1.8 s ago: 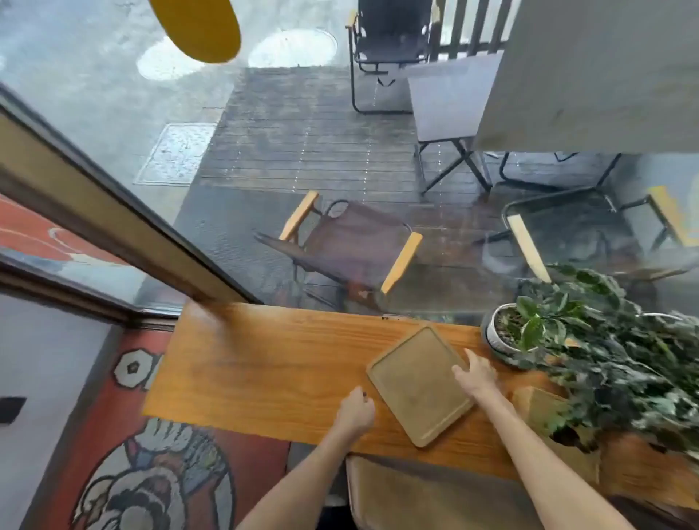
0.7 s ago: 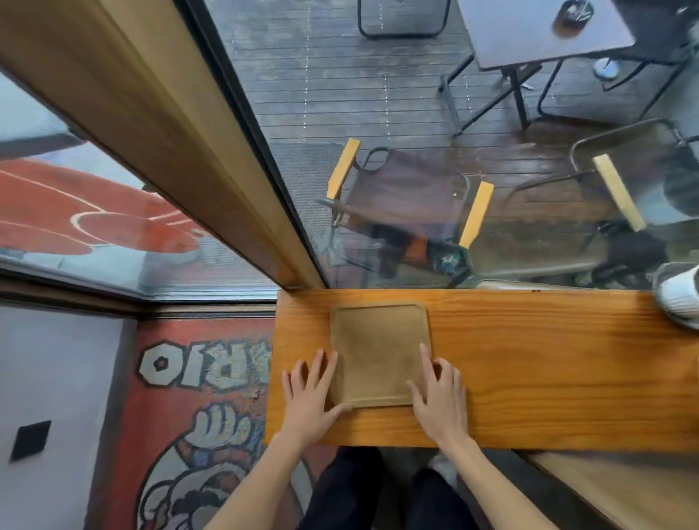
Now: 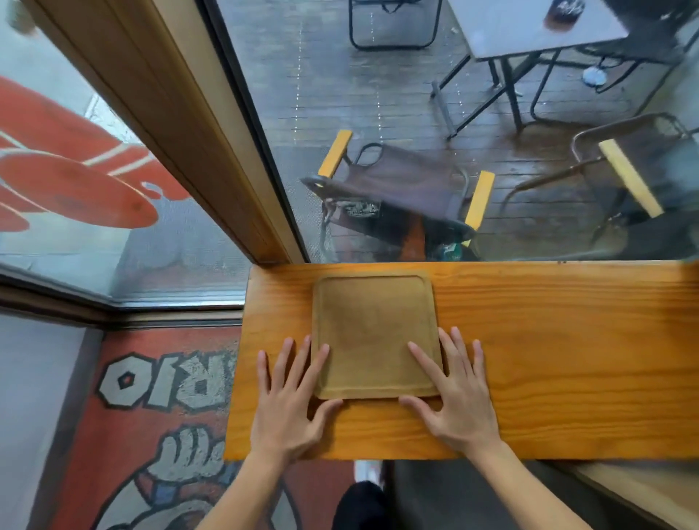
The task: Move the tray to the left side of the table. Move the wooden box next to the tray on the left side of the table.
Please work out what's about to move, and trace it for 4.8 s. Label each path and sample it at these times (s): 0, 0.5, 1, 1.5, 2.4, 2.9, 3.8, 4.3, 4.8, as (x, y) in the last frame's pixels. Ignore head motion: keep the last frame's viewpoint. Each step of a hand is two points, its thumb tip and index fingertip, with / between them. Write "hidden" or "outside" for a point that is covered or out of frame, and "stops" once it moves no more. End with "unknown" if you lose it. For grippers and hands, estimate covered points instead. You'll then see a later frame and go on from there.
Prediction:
left hand: (339, 398)/(322, 348) (330, 391)/(322, 348) (328, 390)/(320, 349) (329, 388)/(321, 347) (326, 386)/(319, 349) (326, 385)/(320, 349) (314, 396)/(321, 347) (698, 389)/(667, 368) outside
right hand: (402, 394)/(415, 341) (405, 387)/(417, 337) (405, 384)/(416, 337) (405, 383)/(417, 336) (407, 382)/(417, 336) (407, 382)/(417, 337) (442, 373)/(428, 342) outside outside

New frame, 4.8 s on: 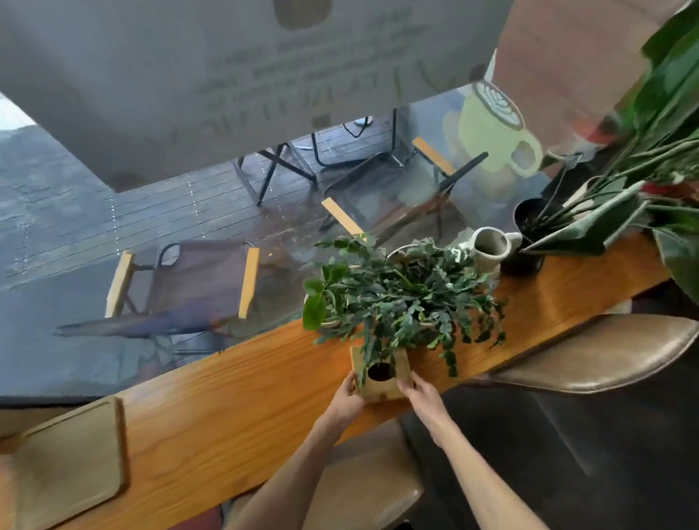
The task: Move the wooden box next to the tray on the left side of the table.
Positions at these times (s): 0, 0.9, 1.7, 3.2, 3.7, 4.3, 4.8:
wooden box with oval hole: (381, 373) outside outside (12, 471) (18, 469) (14, 470) outside
left hand: (378, 393)/(354, 375) outside outside outside outside outside outside
right hand: (398, 380)/(405, 372) outside outside (83, 460)/(121, 431) (87, 463)/(120, 430) (81, 475)/(114, 430) (35, 525)/(48, 470)

